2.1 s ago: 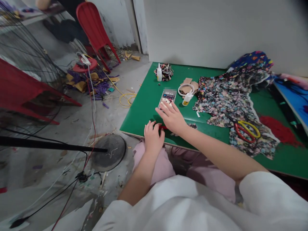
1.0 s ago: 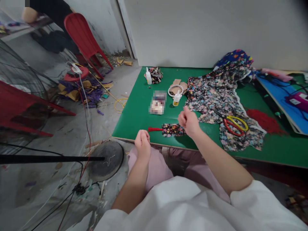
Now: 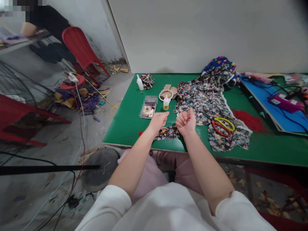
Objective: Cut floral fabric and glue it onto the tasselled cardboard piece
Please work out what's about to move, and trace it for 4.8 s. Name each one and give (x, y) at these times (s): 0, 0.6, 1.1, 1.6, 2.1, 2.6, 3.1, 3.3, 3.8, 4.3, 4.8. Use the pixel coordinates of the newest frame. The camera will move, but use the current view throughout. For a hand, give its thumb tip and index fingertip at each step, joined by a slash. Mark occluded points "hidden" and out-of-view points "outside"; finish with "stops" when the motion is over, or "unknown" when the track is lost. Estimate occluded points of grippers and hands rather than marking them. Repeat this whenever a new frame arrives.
floral fabric-covered cardboard piece with red tassel: (167, 133) (167, 133) (167, 133) (163, 132) (167, 133) (169, 133) (171, 132) (173, 133) (170, 133) (168, 133) (164, 133)
left hand: (171, 114)/(164, 121) (183, 124)/(175, 132) (158, 125)/(159, 127) (161, 135)/(162, 129) (162, 135)/(162, 129) (162, 135)/(162, 129) (166, 132)/(168, 128) (170, 135)/(172, 133) (169, 135)/(172, 134) (164, 134)/(166, 133) (152, 134)/(154, 132)
right hand: (191, 107)/(187, 120) (191, 106)/(186, 119) (170, 123)/(168, 123) (165, 135)/(164, 129) (173, 135)/(172, 129) (182, 129)/(180, 127) (182, 129)/(181, 128) (181, 130)/(179, 129) (172, 134)/(172, 128) (173, 135)/(173, 129) (176, 134)/(176, 129)

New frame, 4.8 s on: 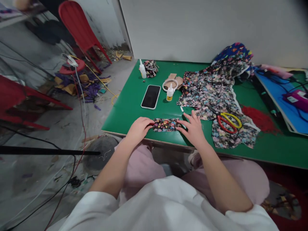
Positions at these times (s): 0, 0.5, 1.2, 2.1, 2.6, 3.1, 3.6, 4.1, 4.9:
floral fabric-covered cardboard piece with red tassel: (165, 125) (167, 126) (168, 126) (175, 127) (185, 123) (188, 139) (193, 148) (194, 147) (194, 142)
left hand: (153, 126)/(155, 123) (168, 136)/(165, 121) (152, 124)/(151, 124) (181, 113)/(179, 111) (170, 107)/(167, 105) (158, 122)/(165, 123) (184, 146)/(177, 131) (180, 146)/(176, 132) (188, 149)/(179, 130)
right hand: (178, 127)/(178, 122) (166, 136)/(167, 121) (191, 128)/(183, 127) (172, 128)/(174, 119) (183, 132)/(181, 129) (200, 135)/(200, 141) (206, 138)/(213, 150) (208, 136)/(209, 145) (194, 140)/(191, 140)

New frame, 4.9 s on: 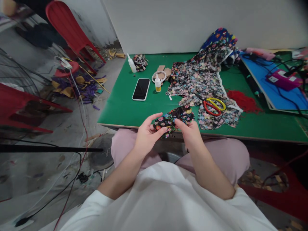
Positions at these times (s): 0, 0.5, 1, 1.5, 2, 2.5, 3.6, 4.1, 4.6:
floral fabric-covered cardboard piece with red tassel: (173, 121) (174, 121) (171, 123) (172, 133) (178, 118) (180, 124) (151, 65) (151, 70) (155, 67)
scissors with red and yellow handles: (210, 104) (210, 104) (210, 104) (210, 104) (210, 104) (210, 104) (207, 103) (204, 97) (198, 85)
left hand: (168, 128)/(162, 114) (172, 131)/(166, 115) (170, 132)/(164, 117) (172, 137)/(172, 134) (170, 129)/(175, 118) (178, 134)/(167, 117) (162, 76)/(157, 66) (152, 65)/(150, 59) (155, 63)/(154, 63)
right hand: (175, 120)/(173, 122) (184, 116)/(182, 119) (187, 116)/(186, 122) (182, 119)/(183, 126) (180, 122)/(175, 118) (181, 126)/(179, 120) (209, 106)/(211, 105) unknown

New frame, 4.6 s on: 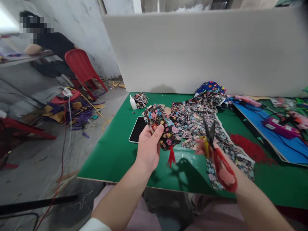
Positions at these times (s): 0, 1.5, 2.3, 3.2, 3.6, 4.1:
floral fabric-covered cardboard piece with red tassel: (163, 127) (180, 134) (184, 137) (193, 150) (194, 155) (171, 131)
scissors with red and yellow handles: (212, 148) (213, 164) (216, 152) (230, 164) (227, 171) (217, 146)
left hand: (164, 125)/(162, 121) (188, 145)/(180, 130) (188, 143)/(180, 129) (182, 149)/(192, 148) (192, 156)/(197, 151) (171, 130)/(171, 125)
right hand: (227, 180)/(199, 145) (197, 152)/(201, 150) (200, 148)/(205, 147) (206, 157)/(217, 155) (200, 161)/(212, 161) (208, 149)/(203, 143)

